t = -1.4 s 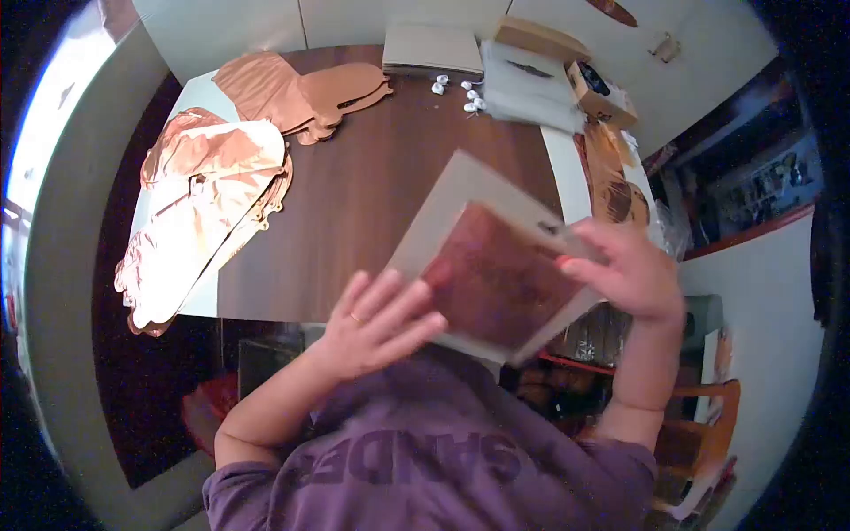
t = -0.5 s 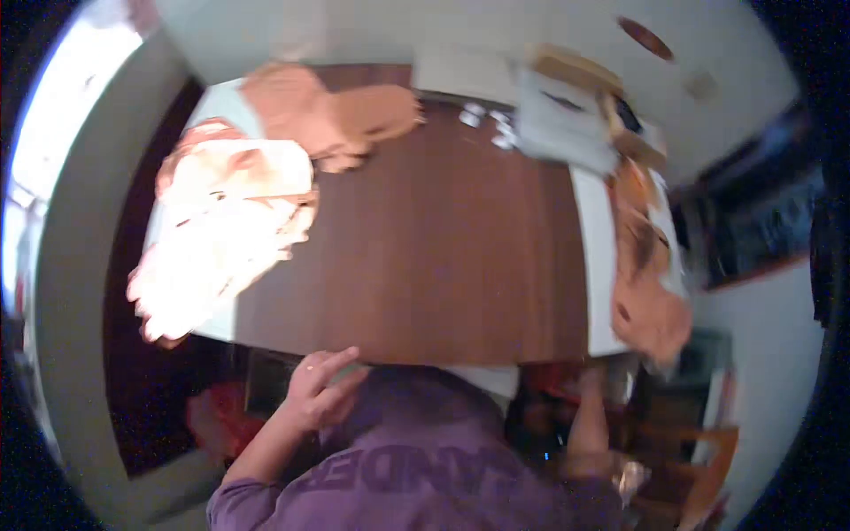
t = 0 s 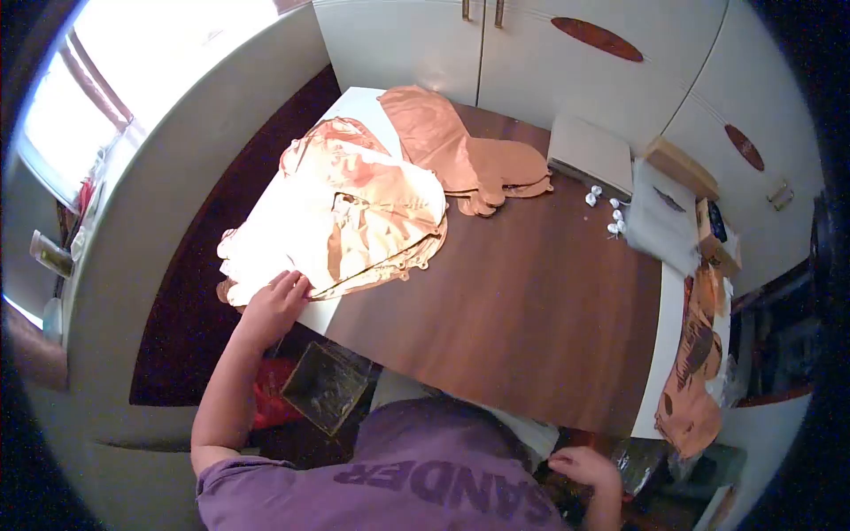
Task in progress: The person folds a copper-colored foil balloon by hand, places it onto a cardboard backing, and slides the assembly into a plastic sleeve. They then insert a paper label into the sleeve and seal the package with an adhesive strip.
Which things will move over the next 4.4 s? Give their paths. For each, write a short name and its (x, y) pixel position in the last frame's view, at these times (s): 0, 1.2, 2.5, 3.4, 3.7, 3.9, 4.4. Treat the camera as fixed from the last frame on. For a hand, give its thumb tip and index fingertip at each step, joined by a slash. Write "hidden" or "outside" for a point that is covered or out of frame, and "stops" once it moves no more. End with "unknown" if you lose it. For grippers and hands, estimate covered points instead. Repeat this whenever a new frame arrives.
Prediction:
copper foil balloon with triangular hole: (339, 219) (330, 210) (561, 297) (588, 334) (473, 310) stops
copper foil letter balloon: (693, 365) (693, 365) (693, 365) (694, 333) (684, 340) (687, 348) hidden
left hand: (300, 300)/(306, 280) (309, 284)/(284, 276) (492, 347)/(509, 313) (544, 311)/(558, 284) (654, 328)/(660, 318) (686, 338)/(694, 320) (683, 359)/(694, 319)
right hand: (551, 467)/(552, 462) (352, 191)/(353, 187) (618, 384)/(605, 372) (692, 312)/(699, 320) (701, 311)/(701, 317) (711, 318)/(710, 322) unknown

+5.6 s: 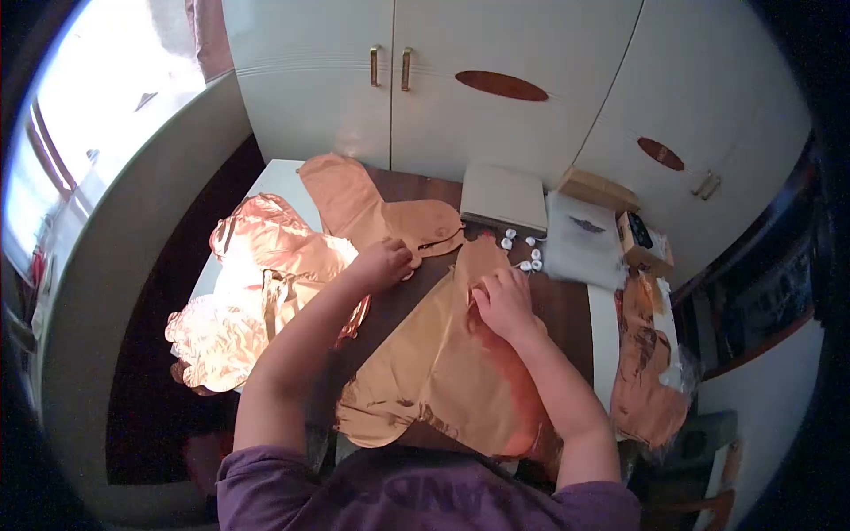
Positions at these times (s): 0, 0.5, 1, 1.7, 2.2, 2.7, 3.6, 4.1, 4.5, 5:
copper foil letter balloon: (376, 215) (377, 210) (377, 212) (377, 210) (342, 158) (317, 130) (483, 298) (529, 239) (491, 365) (468, 373)
left hand: (410, 271)/(410, 259) (406, 250)/(393, 251) (402, 225)/(396, 233) (400, 241)/(396, 232) (327, 141)/(321, 153) (288, 94)/(287, 117) (480, 304)/(481, 297) (463, 421)/(485, 391) (443, 436)/(465, 400) (417, 439)/(431, 400)
right hand: (479, 290)/(482, 279) (425, 258)/(424, 253) (417, 267)/(417, 265) (404, 229)/(407, 226) (403, 253)/(429, 226) (393, 263)/(404, 231) (528, 324)/(519, 306) (648, 263)/(642, 242) (541, 448)/(537, 436) (514, 449)/(513, 434)

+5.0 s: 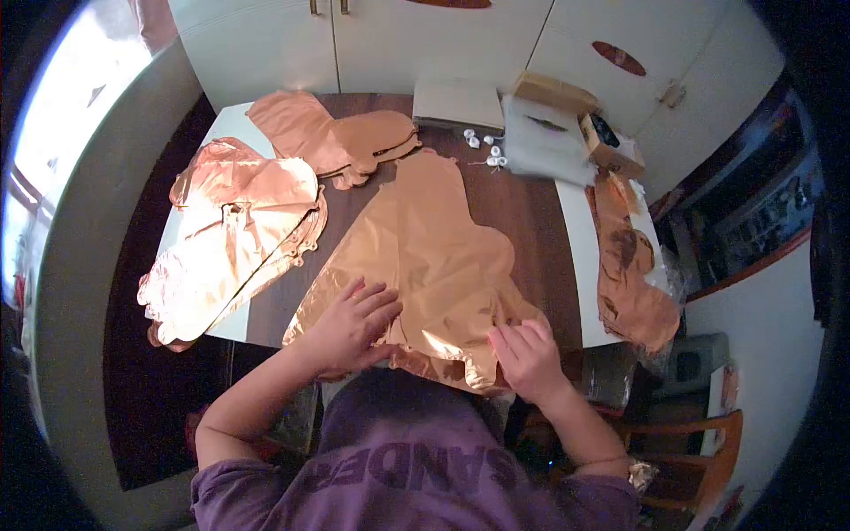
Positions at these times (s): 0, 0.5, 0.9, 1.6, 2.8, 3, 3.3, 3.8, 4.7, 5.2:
copper foil balloon with triangular hole: (352, 259) (352, 259) (352, 259) (388, 305) (400, 258) stops
copper foil letter balloon: (438, 272) (442, 293) (439, 289) (476, 265) (482, 273) (481, 266) (485, 271) (481, 274) (464, 274) (456, 274)
left hand: (393, 349)/(400, 302) (394, 333)/(406, 297) (364, 317)/(370, 274) (402, 282)/(405, 241) (437, 277)/(446, 252) (465, 298)/(474, 283) (476, 303)/(484, 291) (472, 307)/(484, 292) (474, 310)/(494, 287) (469, 317)/(491, 284)
right hand: (499, 349)/(496, 331) (481, 432)/(487, 415) (503, 368)/(496, 362) (521, 333)/(526, 322) (521, 345)/(528, 332) (521, 344)/(526, 332) (535, 343)/(531, 339) (530, 345)/(531, 340) (522, 341)/(530, 333) (516, 325)/(524, 301)

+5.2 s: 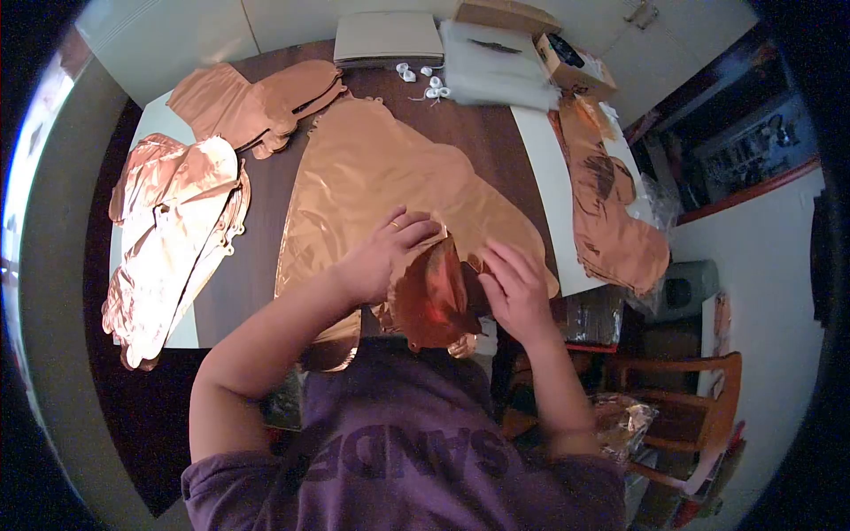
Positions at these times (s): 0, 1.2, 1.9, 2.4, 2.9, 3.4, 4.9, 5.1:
copper foil letter balloon: (445, 170) (445, 170) (445, 170) (445, 170) (445, 170) (442, 188) (408, 185) (385, 186)
left hand: (421, 280)/(442, 238) (418, 280)/(443, 236) (452, 283)/(454, 246) (431, 283)/(447, 240) (427, 286)/(448, 241) (382, 266)/(369, 212) stops
right hand: (479, 283)/(483, 254) (444, 307)/(456, 245) (443, 309)/(451, 252) (446, 321)/(456, 259) (470, 346)/(471, 334) (481, 197)/(485, 188) (450, 165)/(463, 162) (423, 179)/(432, 178)

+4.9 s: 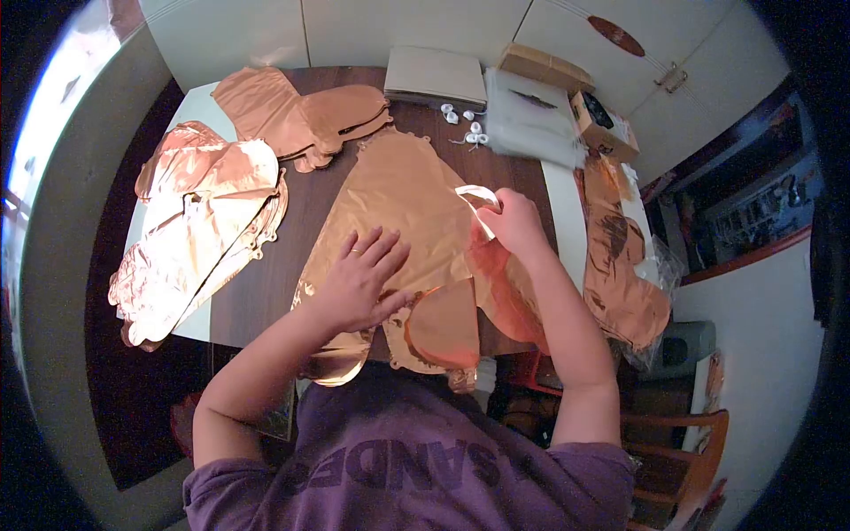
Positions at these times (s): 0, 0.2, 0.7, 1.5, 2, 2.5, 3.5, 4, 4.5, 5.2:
copper foil balloon with triangular hole: (345, 239) (345, 239) (345, 239) (345, 239) (354, 243) (359, 242) (403, 251) (388, 252) (387, 256) (387, 261)
copper foil letter balloon: (445, 226) (428, 225) (422, 228) (421, 227) (420, 232) (422, 234) (428, 241) (426, 245) (420, 254) (414, 253)
left hand: (408, 297)/(402, 245) (405, 298)/(401, 247) (405, 298)/(401, 247) (400, 299)/(401, 246) (345, 289)/(348, 238) (345, 285)/(351, 236) (418, 303)/(426, 249) (416, 304)/(425, 249) (397, 297)/(418, 245) (392, 258)/(397, 221)
right hand: (481, 211)/(492, 210) (456, 221)/(464, 221) (447, 239)/(442, 204) (444, 235)/(438, 198) (446, 244)/(448, 204) (447, 238)/(449, 201) (517, 281)/(543, 261) (446, 345)/(454, 334) (439, 273)/(456, 232) unknown

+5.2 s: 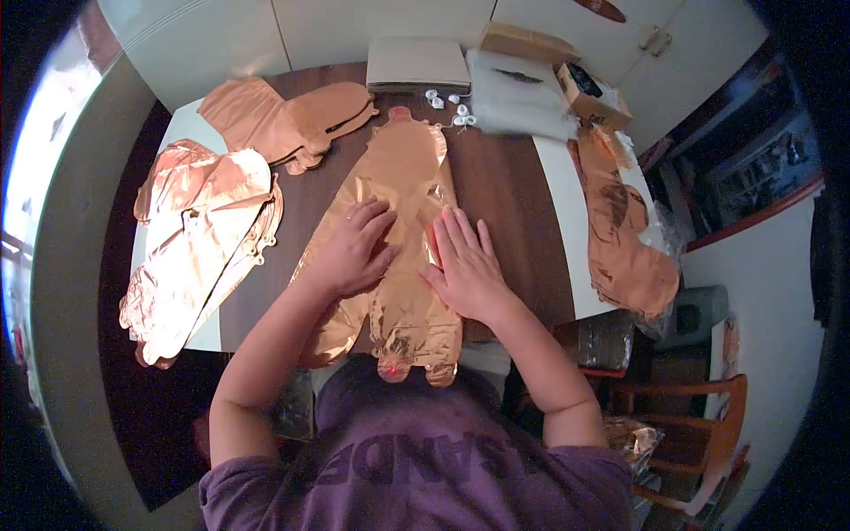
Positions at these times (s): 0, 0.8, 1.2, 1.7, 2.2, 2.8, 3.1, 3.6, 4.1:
copper foil balloon with triangular hole: (388, 252) (390, 251) (391, 249) (396, 249) (393, 249) (383, 256) (363, 264) (403, 258) (415, 256)
left hand: (391, 249)/(392, 212) (445, 200)/(449, 181) (444, 185)/(442, 169) (450, 187)/(440, 171) (451, 192)/(440, 167) (363, 207)/(351, 178) (310, 357)/(322, 359) (411, 356)/(411, 342) (426, 286)/(404, 227)

